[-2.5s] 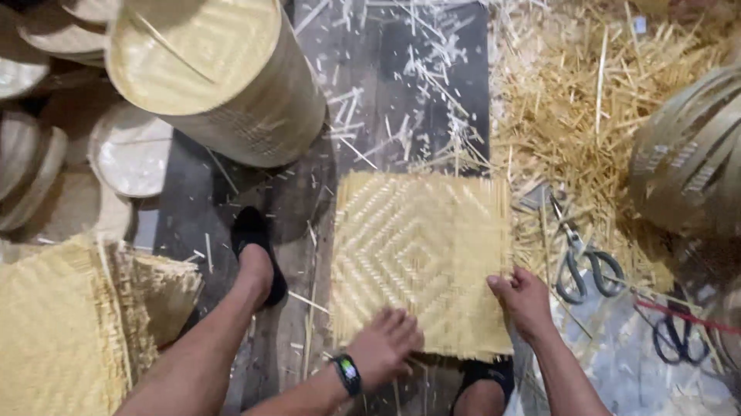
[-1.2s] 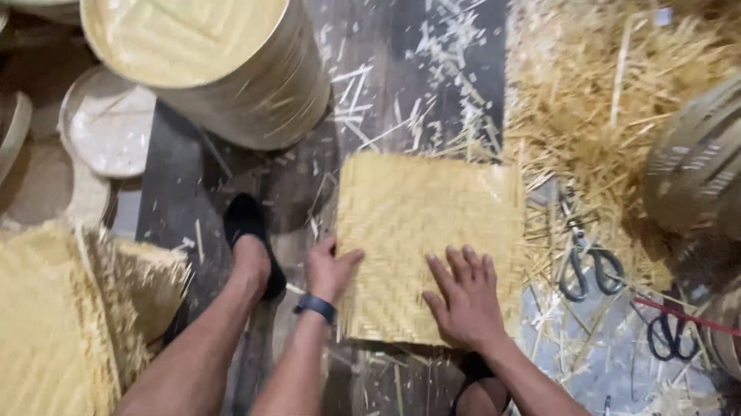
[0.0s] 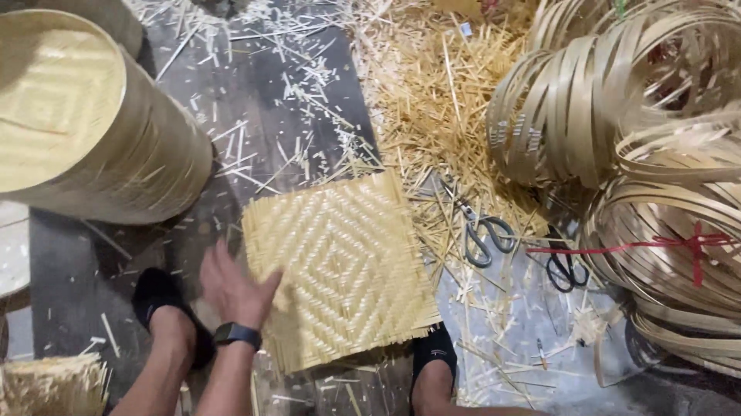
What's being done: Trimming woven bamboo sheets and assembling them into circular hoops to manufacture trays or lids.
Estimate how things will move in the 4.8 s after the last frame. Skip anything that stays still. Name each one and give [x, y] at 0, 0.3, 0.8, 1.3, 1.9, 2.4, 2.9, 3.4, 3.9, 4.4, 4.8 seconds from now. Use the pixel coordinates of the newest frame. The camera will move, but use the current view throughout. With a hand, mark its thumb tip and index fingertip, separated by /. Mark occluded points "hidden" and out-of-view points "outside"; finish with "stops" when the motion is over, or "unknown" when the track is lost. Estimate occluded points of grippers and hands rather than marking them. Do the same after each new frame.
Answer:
thin bamboo hoop: hidden [402, 214] [374, 255] [424, 369] [408, 322] [398, 290] [357, 263] [375, 306] [345, 259] [334, 269] [338, 268]
left hand: [284, 270]/[227, 240] [258, 255]/[292, 236] [260, 290]/[286, 275] [278, 280]/[302, 352] [270, 277]/[288, 302] [282, 266]/[282, 301] [227, 254]/[257, 268] [257, 258]/[255, 287] [230, 271]/[252, 272] [260, 292]/[253, 275] [267, 289]/[261, 284]

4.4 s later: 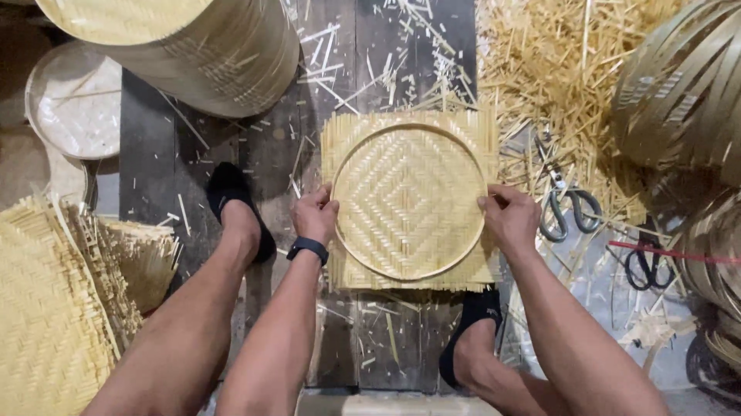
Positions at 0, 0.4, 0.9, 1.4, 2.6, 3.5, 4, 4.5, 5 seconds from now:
woven bamboo sheet: [410, 201] [410, 201] [410, 201] [420, 193] [423, 198] [418, 171] [413, 208] [413, 202] [429, 197]
thin bamboo hoop: [409, 201] [410, 201] [411, 214] [418, 211] [418, 213] [410, 180] [411, 212] [412, 207] [428, 203]
round wooden mold: hidden hidden hidden hidden hidden hidden hidden [412, 207] [426, 203]
left hand: [333, 202]/[330, 184] [336, 202]/[332, 196] [342, 209]/[337, 202] [409, 137]/[405, 120] [424, 120]/[405, 137] [328, 155]/[324, 157] [329, 182]/[347, 184] [324, 160]/[342, 167] [478, 195]/[462, 170]
right hand: [483, 198]/[492, 187] [487, 196]/[491, 190] [492, 205]/[495, 202] [404, 266]/[403, 221] [477, 133]/[469, 164] [537, 132]/[548, 146] [493, 188]/[484, 197] [515, 179]/[482, 188] [552, 226]/[569, 209]

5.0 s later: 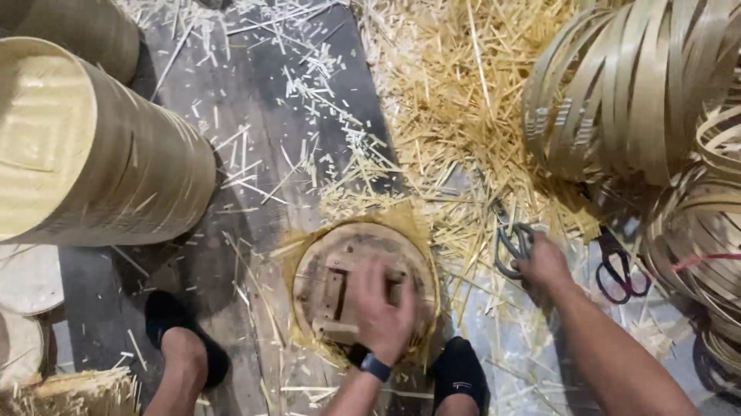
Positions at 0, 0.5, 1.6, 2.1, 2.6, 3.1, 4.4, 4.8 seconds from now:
woven bamboo sheet: [364, 287] [373, 288] [368, 291] [371, 295] [370, 299] [358, 296] [350, 296] [354, 301]
large grey-handled scissors: [509, 235] [525, 250] [451, 273] [455, 266] [469, 264] [451, 251] [435, 251] [441, 254]
left hand: [405, 279]/[382, 257] [502, 243]/[498, 257] [393, 256]/[326, 256] [403, 267]/[340, 253] [418, 292]/[360, 251] [407, 311]/[372, 255] [396, 314]/[357, 277] [392, 338]/[365, 285]
right hand: [517, 264]/[531, 240] [522, 286]/[542, 270] [455, 291]/[474, 277] [473, 279]/[480, 263] [480, 263]/[484, 257] [460, 263]/[474, 254] [451, 262]/[465, 248] [447, 265]/[467, 254]

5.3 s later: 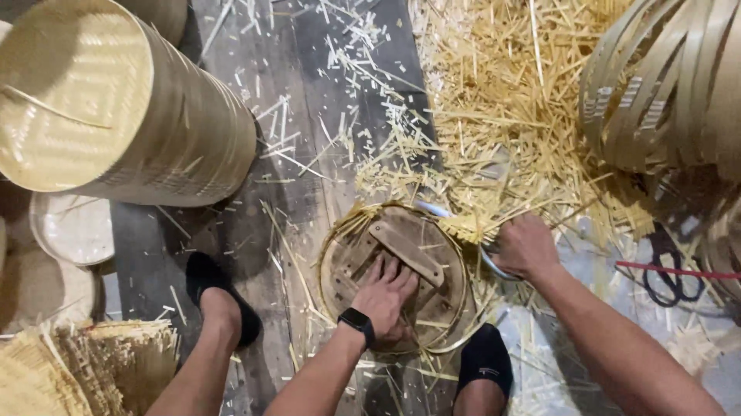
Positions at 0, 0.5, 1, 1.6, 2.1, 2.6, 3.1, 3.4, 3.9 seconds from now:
large grey-handled scissors: [472, 231] [467, 232] [463, 237] [488, 245] [475, 241] [480, 244] [477, 234] [466, 232] [567, 234]
left hand: [404, 325]/[414, 273] [442, 266]/[385, 234] [436, 294]/[406, 239] [415, 323]/[423, 262] [415, 319]/[415, 262] [447, 292]/[401, 256] [438, 317]/[405, 265] [439, 322]/[407, 265] [364, 194]/[363, 213]
right hand: [487, 248]/[501, 232] [479, 248]/[484, 228] [490, 243]/[492, 231] [498, 250]/[509, 237] [488, 251]/[496, 239] [484, 260]/[506, 251] [491, 248]/[504, 232] [476, 242]/[491, 233] [529, 274]/[544, 261]

